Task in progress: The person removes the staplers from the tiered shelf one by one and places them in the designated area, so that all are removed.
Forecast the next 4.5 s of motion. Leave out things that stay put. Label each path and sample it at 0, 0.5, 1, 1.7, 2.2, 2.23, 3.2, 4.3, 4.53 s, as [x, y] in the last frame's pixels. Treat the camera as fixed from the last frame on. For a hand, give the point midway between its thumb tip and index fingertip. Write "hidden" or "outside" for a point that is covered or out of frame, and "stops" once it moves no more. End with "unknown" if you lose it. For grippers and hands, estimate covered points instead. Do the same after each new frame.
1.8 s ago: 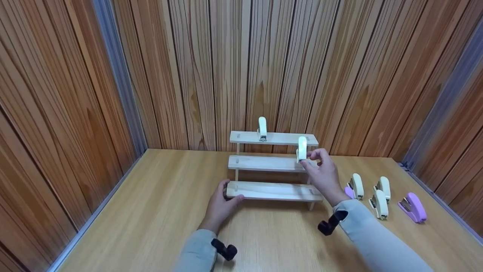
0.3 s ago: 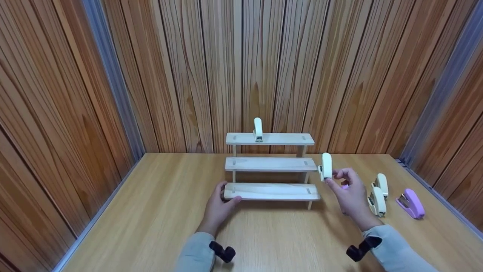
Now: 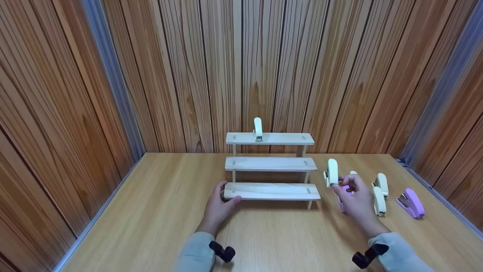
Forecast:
cream stapler: [332, 172] [337, 179] [344, 184] [349, 190] [363, 195] [364, 196] [365, 210] [366, 217] [366, 217]
right hand: [341, 185] [345, 190] [351, 196] [358, 202] [372, 208] [372, 208] [373, 220] [370, 226] [370, 222]

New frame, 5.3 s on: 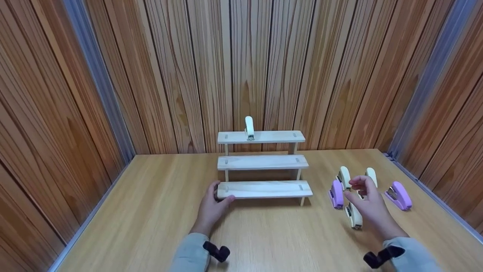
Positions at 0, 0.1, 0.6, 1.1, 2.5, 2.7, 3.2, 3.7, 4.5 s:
right hand: [351, 186] [346, 183] [333, 177] [324, 174] [287, 153] [279, 150] [269, 143] [267, 137] [255, 134]

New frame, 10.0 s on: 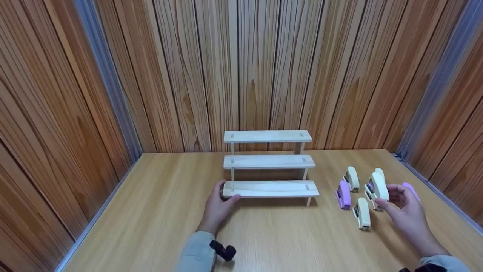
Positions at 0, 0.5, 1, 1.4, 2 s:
cream stapler: [378, 188] [390, 194] [399, 199] [398, 205] [395, 211]
right hand: [384, 194] [394, 200] [402, 204] [403, 208] [399, 212]

